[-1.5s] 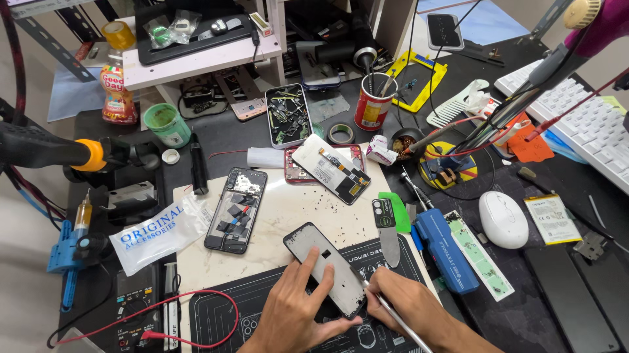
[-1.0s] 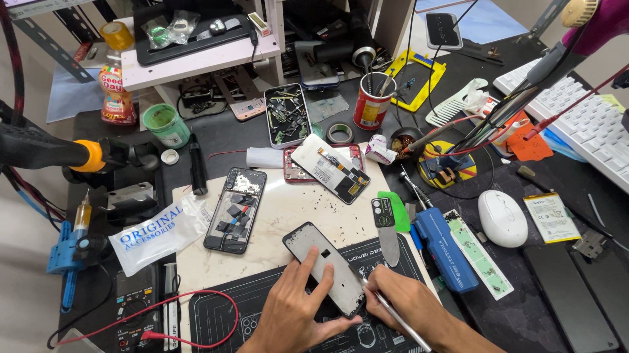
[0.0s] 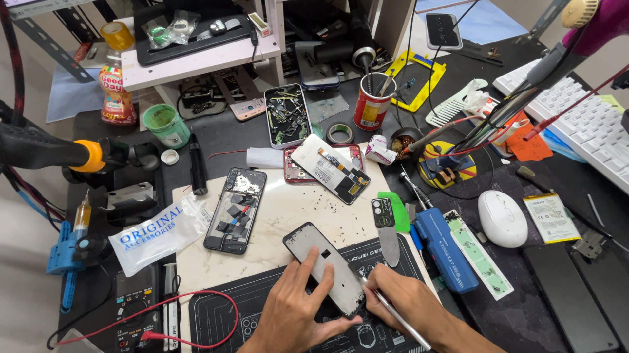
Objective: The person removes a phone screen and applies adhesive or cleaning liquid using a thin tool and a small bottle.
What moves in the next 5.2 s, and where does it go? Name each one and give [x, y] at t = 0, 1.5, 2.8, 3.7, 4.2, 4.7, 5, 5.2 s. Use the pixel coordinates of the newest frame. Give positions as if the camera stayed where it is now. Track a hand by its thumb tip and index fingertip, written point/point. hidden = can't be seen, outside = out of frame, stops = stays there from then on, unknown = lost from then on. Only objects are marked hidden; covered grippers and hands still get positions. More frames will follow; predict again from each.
grey phone frame with black edges: [325, 269] [325, 269] [323, 271] [325, 270] [324, 265] [340, 241] [369, 227] [371, 227]
silver precision knife: [396, 314] [393, 312] [395, 315] [404, 308] [396, 295] [384, 271] [389, 279] [389, 279]
left hand: [358, 327]/[329, 269] [357, 327]/[330, 269] [320, 297]/[326, 268] [321, 295]/[326, 269] [319, 288]/[324, 260] [328, 268]/[340, 239] [346, 245]/[370, 225] [354, 244]/[383, 225]
right hand: [368, 297]/[376, 289] [366, 296]/[374, 287] [366, 298]/[373, 290] [368, 291]/[375, 284] [367, 279]/[370, 270] [385, 247]/[367, 236] [394, 241]/[386, 237] [393, 238]/[389, 241]

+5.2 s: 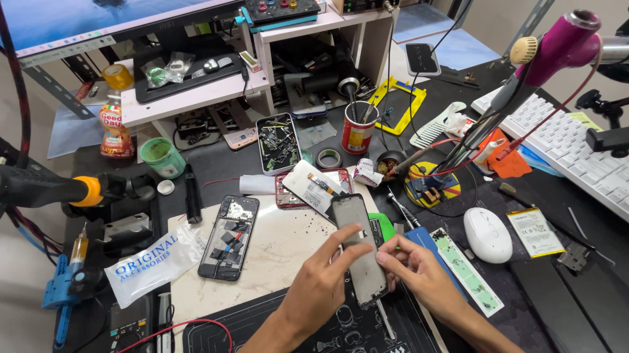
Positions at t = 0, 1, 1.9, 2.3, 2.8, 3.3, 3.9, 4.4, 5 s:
grey phone frame with black edges: [359, 248] [342, 282] [339, 283] [321, 273] [317, 270] [317, 267] [315, 262] [334, 267] [344, 291]
silver precision knife: [377, 300] [377, 300] [377, 300] [377, 300] [377, 300] [370, 284] [397, 293] [422, 270] [417, 285]
left hand: [342, 265]/[368, 245] [317, 237]/[348, 221] [309, 227]/[348, 219] [278, 218]/[326, 206] [268, 214]/[318, 201] [281, 213]/[316, 206] [289, 216]/[310, 202] [312, 229]/[324, 209] [340, 312]/[353, 287]
right hand: [381, 258]/[378, 261] [360, 293]/[363, 286] [368, 289]/[369, 291] [365, 282]/[379, 290] [362, 288]/[359, 280] [368, 294]/[366, 270] [386, 274]/[375, 273] [385, 263]/[391, 265] [376, 286]/[388, 280]

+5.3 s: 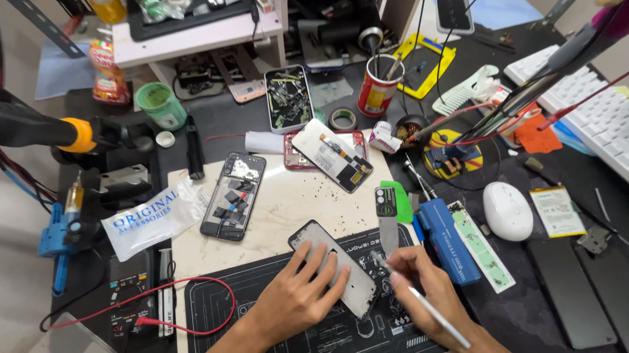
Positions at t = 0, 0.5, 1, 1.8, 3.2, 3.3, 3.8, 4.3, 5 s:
silver precision knife: [425, 303] [402, 306] [405, 307] [407, 306] [408, 301] [407, 301] [406, 300] [399, 297] [397, 296]
right hand: [396, 280]/[393, 266] [374, 291]/[379, 281] [375, 294]/[378, 279] [374, 295]/[379, 286] [376, 293]/[383, 286] [376, 293]/[379, 284] [375, 291]/[381, 285] [372, 289]/[378, 284] [369, 284]/[377, 281]

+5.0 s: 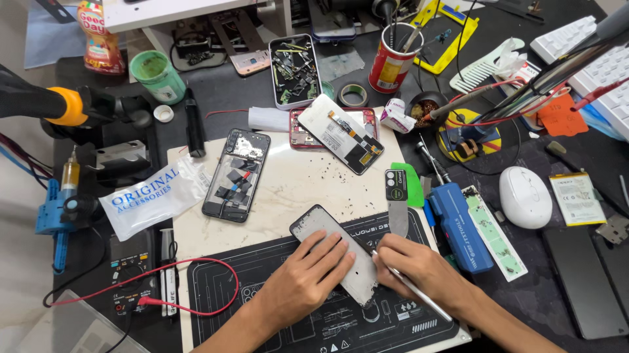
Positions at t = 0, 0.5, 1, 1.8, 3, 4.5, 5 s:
silver precision knife: [406, 281] [398, 276] [408, 286] [410, 299] [403, 293] [405, 296] [406, 298]
right hand: [377, 269]/[385, 266] [372, 266]/[376, 260] [375, 270]/[384, 266] [382, 283]/[386, 269] [374, 277]/[382, 265] [375, 282]/[383, 272] [374, 278]/[383, 268]

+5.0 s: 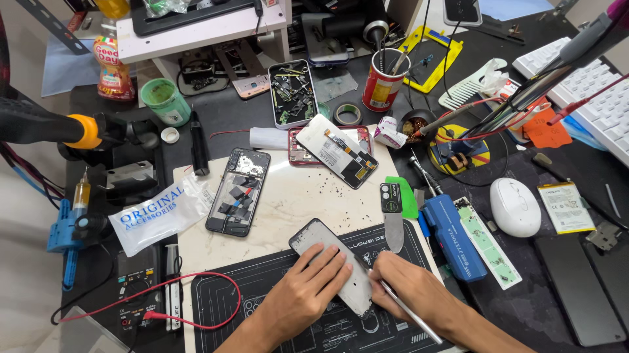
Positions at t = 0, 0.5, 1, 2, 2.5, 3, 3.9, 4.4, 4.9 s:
silver precision knife: [403, 305] [398, 302] [401, 305] [403, 306] [397, 298] [396, 297] [403, 303] [396, 299] [400, 269]
right hand: [371, 287]/[380, 276] [369, 288]/[377, 274] [368, 289]/[377, 278] [370, 289]/[380, 278] [368, 284]/[376, 272] [367, 282]/[376, 272] [373, 287]/[379, 277] [366, 284]/[374, 271] [370, 255]/[364, 241]

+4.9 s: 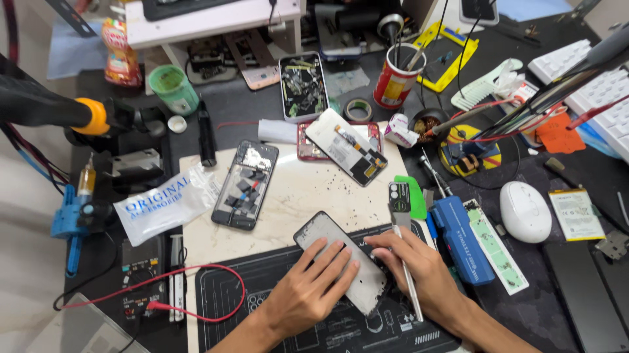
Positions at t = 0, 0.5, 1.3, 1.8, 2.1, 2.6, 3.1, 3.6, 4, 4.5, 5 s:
silver precision knife: [407, 270] [386, 249] [385, 253] [390, 239] [392, 241] [406, 283] [406, 291] [410, 292] [403, 290] stops
right hand: [376, 254]/[371, 239] [358, 244]/[363, 242] [361, 244]/[366, 241] [365, 229]/[374, 228] [359, 230]/[379, 232] [378, 270]/[378, 254] [378, 279]/[383, 267] [379, 274]/[387, 269] [374, 275]/[383, 268] stops

